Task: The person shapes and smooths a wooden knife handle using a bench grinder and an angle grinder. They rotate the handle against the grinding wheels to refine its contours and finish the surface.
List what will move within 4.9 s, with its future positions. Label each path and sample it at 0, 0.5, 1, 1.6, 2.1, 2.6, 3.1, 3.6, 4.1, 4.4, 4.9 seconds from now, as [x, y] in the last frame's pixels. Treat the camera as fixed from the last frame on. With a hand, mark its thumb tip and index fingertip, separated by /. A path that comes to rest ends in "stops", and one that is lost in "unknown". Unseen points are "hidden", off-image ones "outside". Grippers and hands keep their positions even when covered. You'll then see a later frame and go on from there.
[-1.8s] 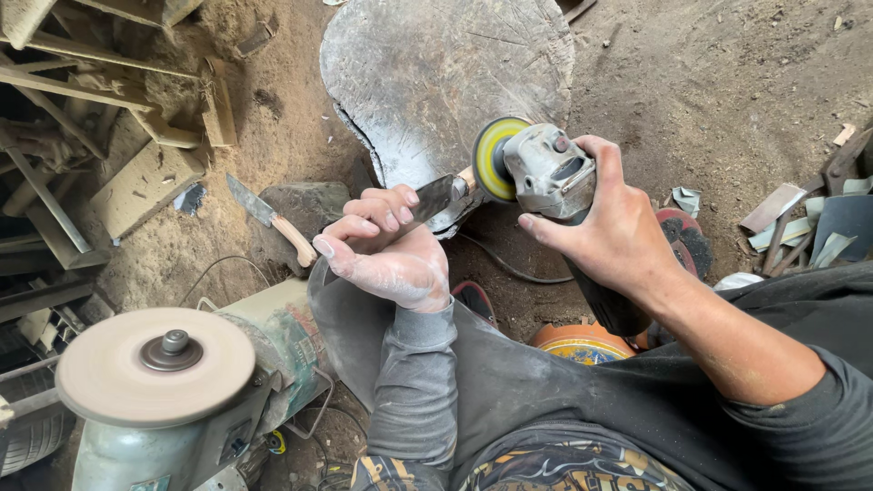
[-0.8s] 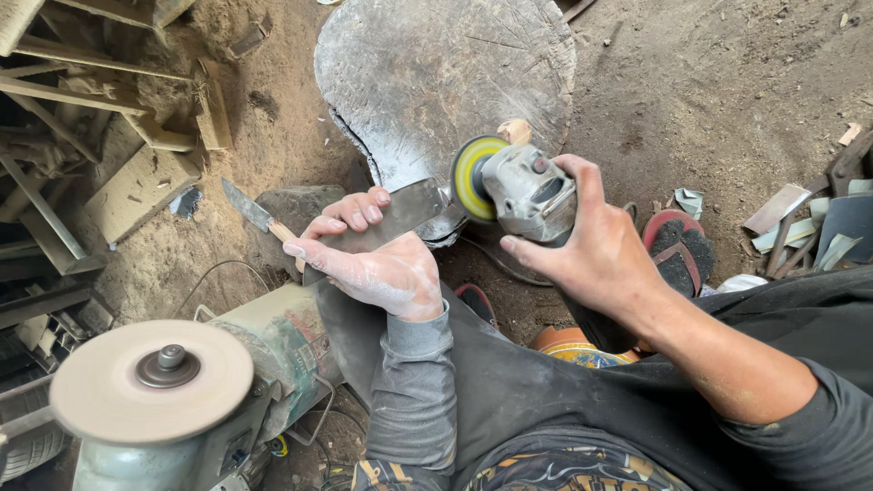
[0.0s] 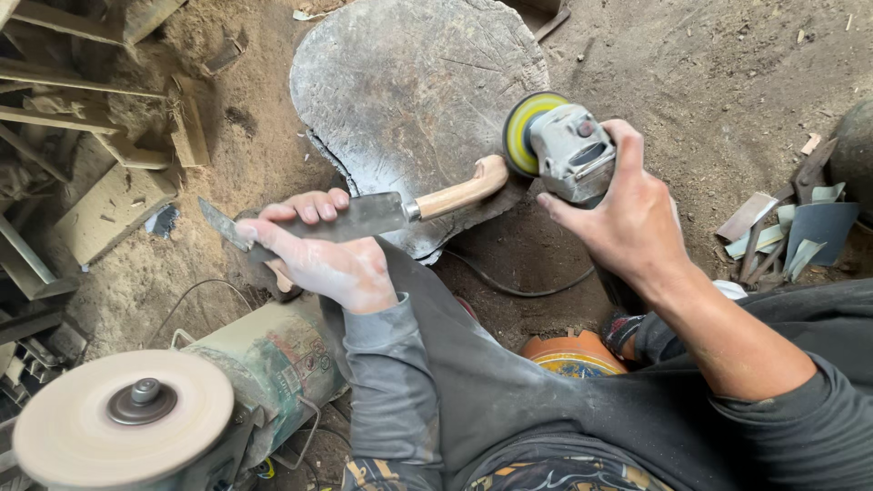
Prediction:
angle grinder with yellow disc: [580, 170] [557, 181] [579, 185] [509, 235] [520, 243] [535, 238] [524, 245] [534, 242] [547, 230] [560, 225] [564, 218]
large knife with curved wooden handle: [386, 211] [382, 197] [379, 209] [388, 217] [397, 228] [399, 227] [399, 222] [401, 226] [405, 228] [402, 230] [409, 238]
left hand: [232, 231]/[282, 215] [226, 192]/[284, 183] [226, 219]/[277, 204] [241, 243]/[288, 222] [264, 262]/[303, 250] [266, 257]/[306, 252] [277, 246]/[299, 246] [281, 248]/[261, 238] [290, 253]/[267, 242] [280, 256]/[287, 244] [296, 262]/[296, 253]
right hand: [544, 199]/[607, 124] [528, 213]/[580, 129] [540, 215]/[608, 138] [486, 271]/[533, 179] [496, 280]/[545, 189] [507, 274]/[561, 186] [498, 283]/[548, 191] [506, 278]/[558, 188] [514, 269]/[570, 181] [520, 258]/[582, 175] [525, 251]/[587, 170]

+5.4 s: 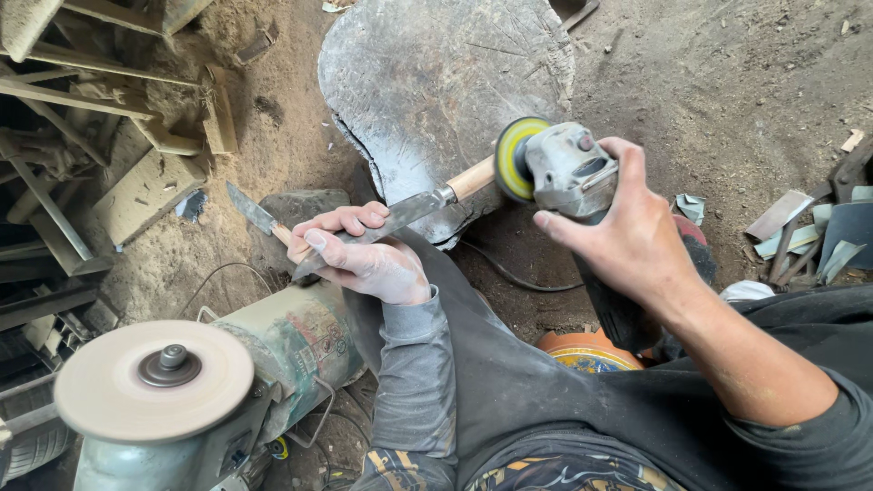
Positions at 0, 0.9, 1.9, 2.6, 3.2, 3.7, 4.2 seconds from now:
angle grinder with yellow disc: [581, 190] [592, 171] [534, 214] [543, 212] [530, 219] [617, 170] [557, 206]
left hand: [307, 229]/[320, 226] [313, 231]/[330, 231] [328, 258]/[349, 245] [334, 257]/[338, 246] [328, 254]/[339, 241] [329, 250]/[345, 238] [333, 254]/[337, 246]
right hand: [539, 220]/[606, 138] [548, 200]/[621, 117] [509, 250]/[562, 159] [514, 247]/[569, 157] [504, 255]/[555, 167] [572, 195]/[652, 127] [522, 241]/[584, 154]

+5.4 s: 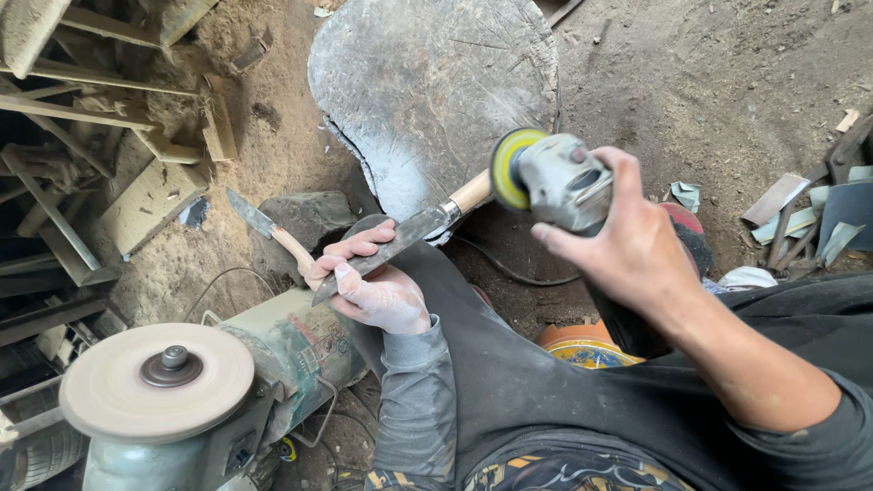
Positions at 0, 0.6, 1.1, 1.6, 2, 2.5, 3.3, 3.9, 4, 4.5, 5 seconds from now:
angle grinder with yellow disc: [576, 202] [633, 186] [673, 211] [651, 206] [597, 213] [595, 219] [549, 257] [583, 213] [603, 187] [610, 183] [603, 185]
large knife with curved wooden handle: [428, 222] [430, 230] [409, 229] [454, 254] [446, 256] [453, 259] [450, 246] [449, 247] [448, 246] [447, 246] [441, 243]
left hand: [332, 267]/[322, 250] [346, 294]/[357, 269] [424, 258]/[374, 228] [451, 285]/[433, 248] [441, 285]/[426, 249] [448, 285]/[430, 249] [447, 275]/[431, 234] [447, 273]/[432, 232] [448, 274]/[431, 233] [447, 276]/[433, 230] [441, 273]/[432, 242]
right hand: [539, 235]/[601, 152] [587, 208]/[668, 137] [622, 233]/[718, 157] [606, 233]/[694, 156] [561, 241]/[621, 160] [557, 247]/[619, 164] [531, 296]/[570, 209] [551, 243]/[605, 162] [560, 213]/[628, 132] [568, 210]/[640, 130] [565, 214]/[633, 137]

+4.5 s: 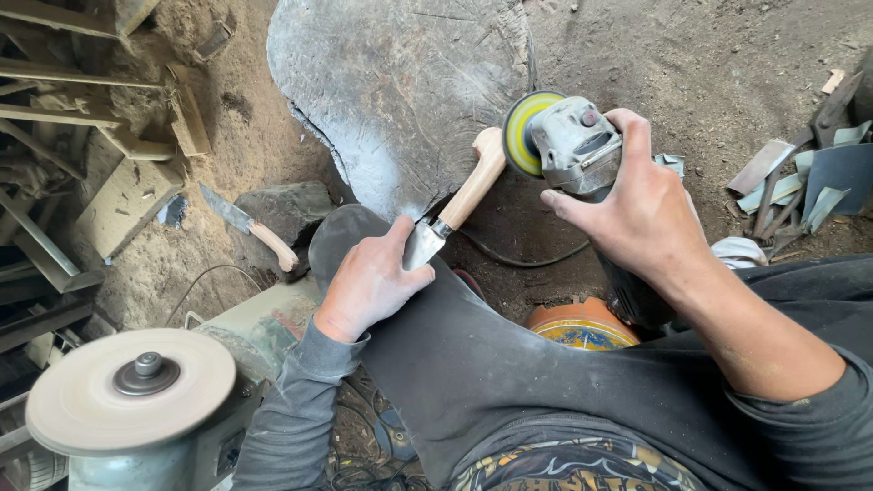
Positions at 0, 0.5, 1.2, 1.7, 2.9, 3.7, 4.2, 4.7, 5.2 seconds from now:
angle grinder with yellow disc: [584, 164] [578, 166] [556, 199] [561, 176] [578, 167] [555, 192] [596, 151] [521, 222] [515, 231]
left hand: [427, 270]/[411, 225] [421, 268]/[412, 236] [425, 267]/[415, 238] [421, 263]/[421, 253] [426, 257]/[420, 262] [422, 258]/[424, 264] stops
right hand: [542, 195]/[611, 104] [540, 199]/[605, 113] [528, 236]/[582, 145] [523, 208]/[584, 120] [536, 199]/[607, 108] [525, 230]/[581, 142] [554, 177]/[631, 102] [504, 260]/[545, 169] [497, 271]/[536, 175]

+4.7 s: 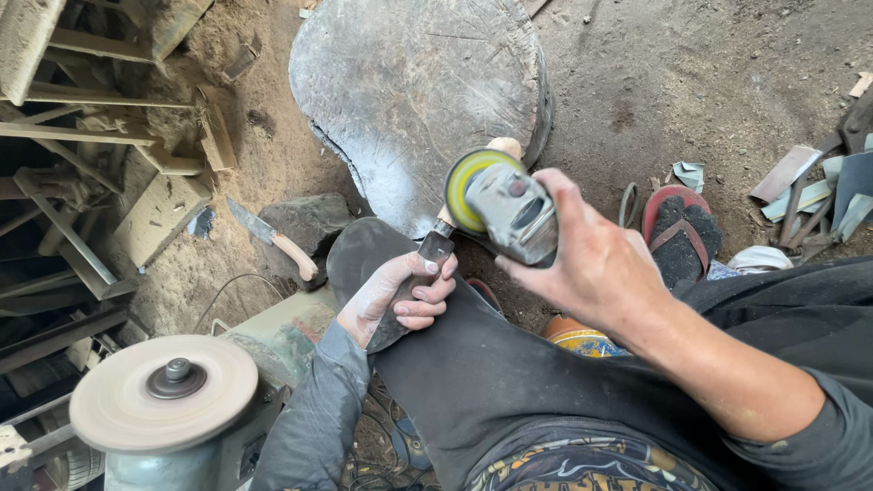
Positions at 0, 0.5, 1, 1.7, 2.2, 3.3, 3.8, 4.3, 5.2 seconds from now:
angle grinder with yellow disc: [524, 229] [518, 238] [513, 240] [583, 176] [538, 205] [569, 183] [560, 187] [554, 192] [566, 188]
left hand: [434, 266]/[440, 275] [429, 264]/[436, 273] [425, 262]/[439, 276] [431, 262]/[445, 276] [429, 264]/[443, 277] [448, 275]/[461, 284] stops
right hand: [508, 266]/[546, 177] [501, 277]/[538, 184] [498, 277]/[529, 183] [549, 210]/[615, 128] [512, 242]/[558, 155] [536, 218]/[597, 133] [531, 219]/[586, 135] [526, 228]/[582, 141] [536, 224]/[597, 134]

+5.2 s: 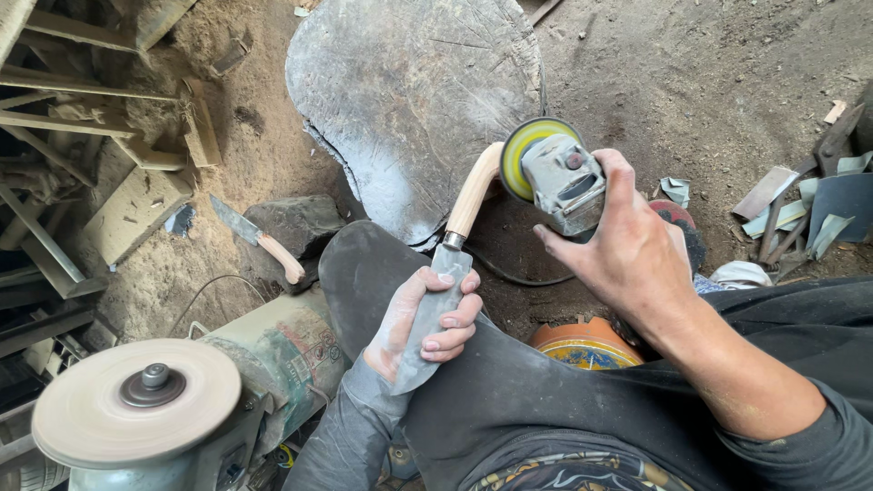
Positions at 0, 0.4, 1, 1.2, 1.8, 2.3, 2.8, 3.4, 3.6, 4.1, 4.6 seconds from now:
angle grinder with yellow disc: [573, 200] [571, 199] [606, 173] [602, 171] [581, 174] [524, 232] [513, 260] [692, 178] [751, 189] [759, 232] [590, 274]
large knife with curved wooden handle: [450, 261] [448, 262] [438, 263] [427, 258] [416, 250] [423, 256] [425, 260] [411, 189] [416, 163] [422, 147] [462, 177]
left hand: [446, 280]/[458, 290] [443, 278]/[457, 289] [435, 273]/[464, 287] [430, 268]/[448, 283] [422, 261]/[435, 276] [431, 266]/[441, 279] [432, 272]/[440, 283] [421, 198]/[446, 172] [435, 153]/[451, 131] [378, 188]/[362, 169] [426, 241]/[461, 254]
right hand: [542, 234]/[606, 149] [541, 235]/[602, 153] [565, 203]/[640, 127] [562, 203]/[636, 125] [544, 205]/[613, 123] [499, 269]/[545, 180] [498, 297]/[534, 206] [642, 180]/[756, 110] [697, 200]/[835, 124] [714, 254]/[832, 166] [552, 305]/[613, 225]

